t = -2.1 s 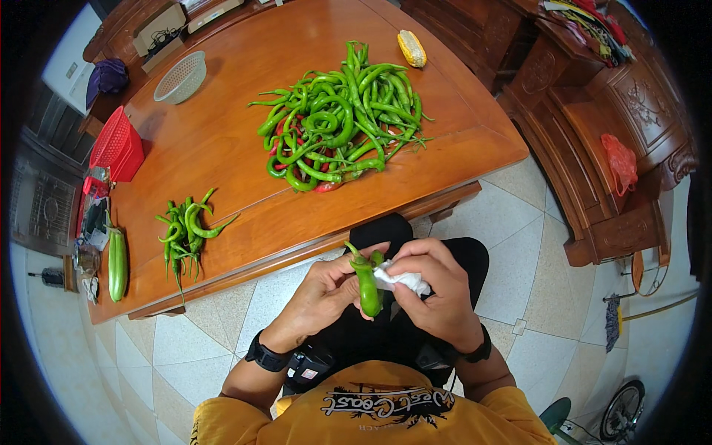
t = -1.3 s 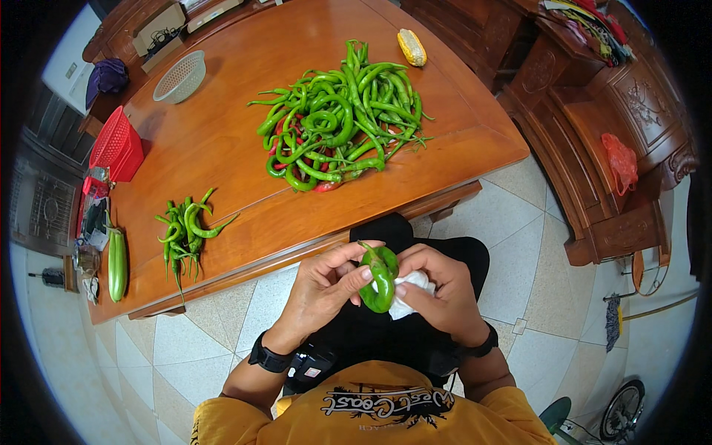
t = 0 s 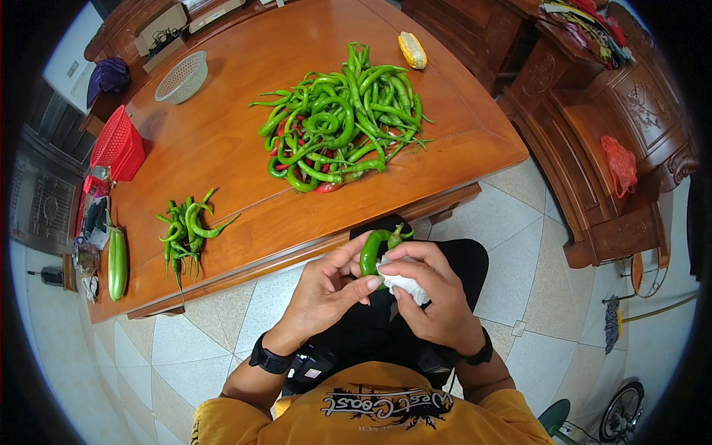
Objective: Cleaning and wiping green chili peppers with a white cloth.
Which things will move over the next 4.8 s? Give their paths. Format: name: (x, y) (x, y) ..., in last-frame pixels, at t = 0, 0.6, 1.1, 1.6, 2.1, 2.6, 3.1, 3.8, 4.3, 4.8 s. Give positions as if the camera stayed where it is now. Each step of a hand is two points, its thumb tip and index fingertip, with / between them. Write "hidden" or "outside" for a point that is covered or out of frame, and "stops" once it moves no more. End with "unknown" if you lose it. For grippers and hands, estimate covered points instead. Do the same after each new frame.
curled green chili pepper: (376, 254) (378, 253) (374, 256) (369, 257) (379, 260) (388, 262) (394, 258) (406, 254) (429, 272) (418, 277)
white cloth: (404, 284) (399, 281) (397, 277) (391, 289) (402, 292) (414, 294) (419, 291) (439, 279) (466, 268) (447, 284)
left hand: (378, 280)/(372, 233) (380, 288)/(373, 234) (376, 292)/(371, 237) (367, 288)/(361, 236) (375, 293)/(372, 241) (384, 292)/(382, 237) (387, 289)/(390, 240) (396, 272)/(398, 237) (413, 279)/(423, 253) (400, 278)/(411, 251)
right hand: (396, 288)/(387, 267) (396, 285)/(386, 270) (393, 283)/(389, 262) (384, 298)/(382, 273) (393, 303)/(392, 278) (407, 299)/(411, 276) (409, 296)/(408, 280) (432, 285)/(431, 270) (449, 273)/(456, 253) (427, 291)/(429, 271)

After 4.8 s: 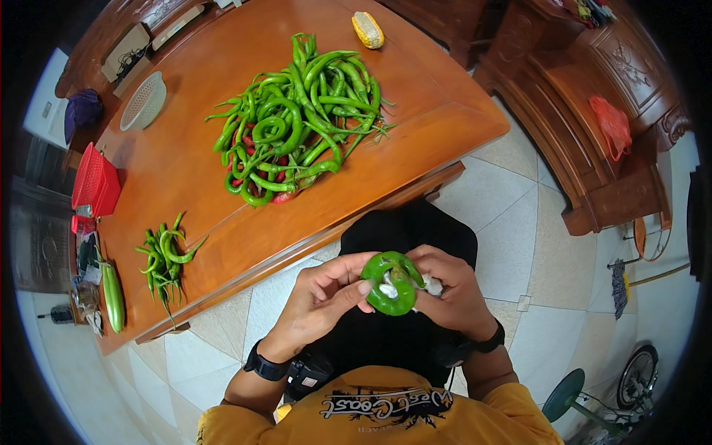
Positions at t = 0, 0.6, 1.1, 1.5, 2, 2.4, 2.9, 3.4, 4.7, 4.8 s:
curled green chili pepper: (389, 283) (389, 290) (390, 299) (398, 312) (382, 290) (374, 275) (363, 261) (361, 256) (393, 302) (391, 301)
white cloth: (425, 285) (427, 291) (432, 278) (434, 278) (441, 289) (429, 295) (409, 287) (394, 301) (429, 286) (429, 280)
left hand: (369, 286)/(380, 255) (368, 288)/(380, 258) (368, 298)/(384, 271) (376, 311)/(392, 283) (361, 291)/(371, 262) (354, 278)/(362, 253) (353, 278)/(354, 250) (349, 274)/(353, 255) (375, 300)/(389, 273) (373, 303)/(388, 276)
right hand: (404, 294)/(404, 274) (404, 304)/(402, 284) (426, 282)/(427, 264) (429, 286)/(428, 266) (431, 296)/(431, 277) (416, 300)/(416, 283) (405, 287)/(400, 275) (391, 302)/(383, 293) (404, 296)/(404, 281) (419, 281)/(424, 266)

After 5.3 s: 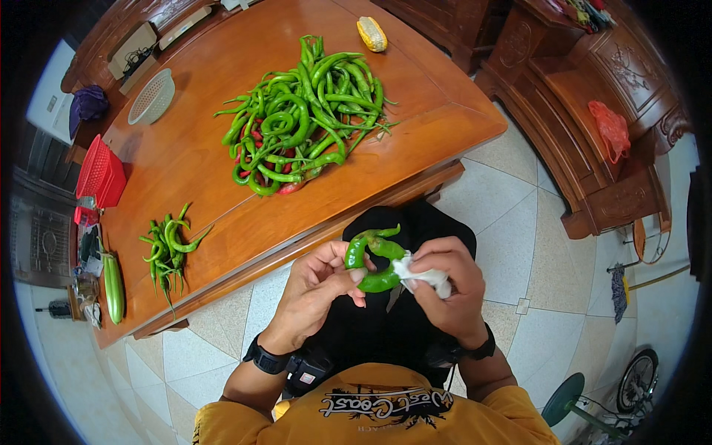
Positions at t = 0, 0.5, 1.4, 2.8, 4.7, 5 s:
white cloth: (424, 277) (407, 276) (413, 273) (405, 280) (409, 270) (402, 289)
left hand: (359, 271)/(365, 256) (368, 275)/(367, 253) (375, 285)/(370, 257) (377, 289)/(371, 264) (361, 284)/(360, 257) (367, 286)/(366, 259)
right hand: (412, 279)/(417, 266) (404, 277)/(402, 265) (404, 273)/(405, 260) (394, 281)/(399, 264) (400, 279)/(394, 267) (393, 287)/(388, 271)

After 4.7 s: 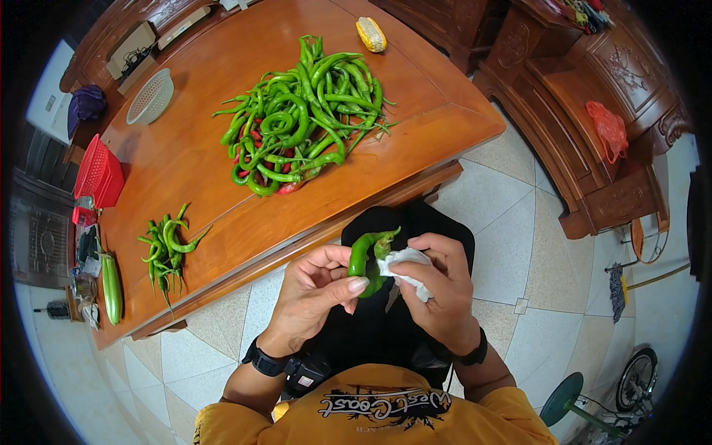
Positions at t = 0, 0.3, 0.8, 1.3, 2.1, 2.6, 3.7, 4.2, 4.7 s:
curled green chili pepper: (368, 261) (371, 255) (373, 256) (365, 255) (374, 285) (382, 295) (369, 269) (372, 273) (360, 265)
white cloth: (408, 269) (401, 288) (401, 286) (404, 287) (424, 281) (423, 279) (424, 271) (424, 275) (402, 288)
left hand: (360, 284)/(359, 257) (367, 286)/(365, 259) (372, 286)/(367, 261) (342, 258)/(354, 244) (350, 269)/(375, 258) (362, 278)/(386, 266) (365, 273)/(373, 252) (372, 277)/(376, 247) (354, 261)/(370, 245)
right hand: (399, 279)/(393, 266) (392, 287)/(387, 271) (391, 289)/(389, 275) (395, 290)/(394, 277) (412, 280)/(419, 266) (402, 282)/(411, 255) (408, 267)/(410, 249) (406, 272)/(415, 258) (386, 293)/(390, 276)

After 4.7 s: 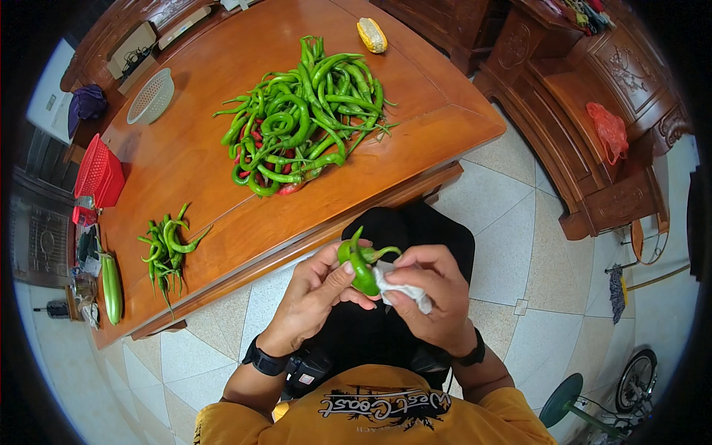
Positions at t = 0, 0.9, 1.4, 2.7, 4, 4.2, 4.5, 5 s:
curled green chili pepper: (360, 266) (364, 287) (364, 283) (382, 279) (374, 261) (373, 260) (372, 260) (378, 265)
white cloth: (402, 289) (406, 294) (403, 293) (421, 288) (406, 281) (407, 281) (406, 284) (427, 265)
left hand: (354, 262)/(370, 245) (373, 284)/(385, 256) (365, 276)/(377, 251) (367, 278)/(378, 262) (376, 283)/(362, 273) stops
right hand: (386, 294)/(390, 277) (387, 297)/(393, 284) (389, 294)/(391, 281) (402, 286)/(412, 266) (386, 284)/(393, 271) (394, 277)/(399, 268) (391, 282)/(396, 273) (416, 264)/(422, 253)

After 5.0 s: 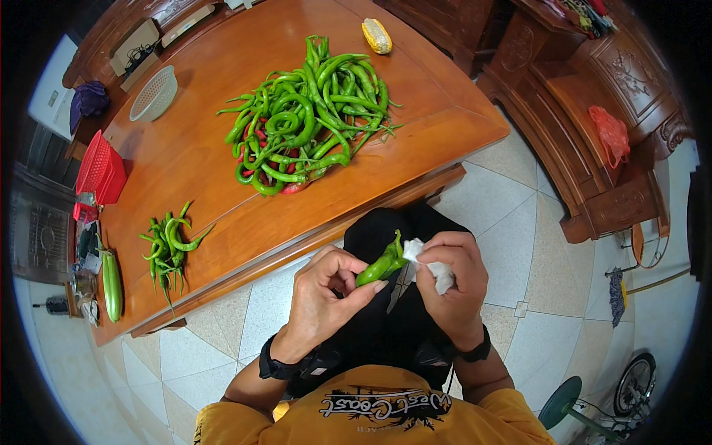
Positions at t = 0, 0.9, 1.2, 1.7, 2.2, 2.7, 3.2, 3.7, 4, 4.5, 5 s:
curled green chili pepper: (382, 266) (374, 262) (370, 252) (379, 260) (372, 258) (388, 277) (373, 258) (381, 269) (389, 285) (371, 257) (372, 260)
white cloth: (431, 266) (423, 272) (400, 293) (407, 282) (417, 279) (438, 272) (418, 291) (427, 276) (429, 270) (418, 284) (414, 293)
left hand: (377, 284)/(366, 273) (369, 278)/(359, 263) (360, 270)/(351, 256) (377, 283)/(370, 268) (362, 272)/(355, 259) (369, 281)/(371, 274) (351, 260)/(360, 253) (369, 274)/(372, 257) (379, 287)/(381, 267) (356, 264)/(357, 245) (354, 264)/(364, 249)
right hand: (420, 265)/(426, 255) (414, 271)/(418, 258) (391, 292)/(388, 281) (393, 281)/(398, 268) (406, 277)/(408, 267) (425, 270)/(431, 257) (406, 291)/(410, 279) (416, 274)/(420, 262) (415, 272)/(419, 259) (408, 282)/(410, 272) (399, 296)/(402, 285)

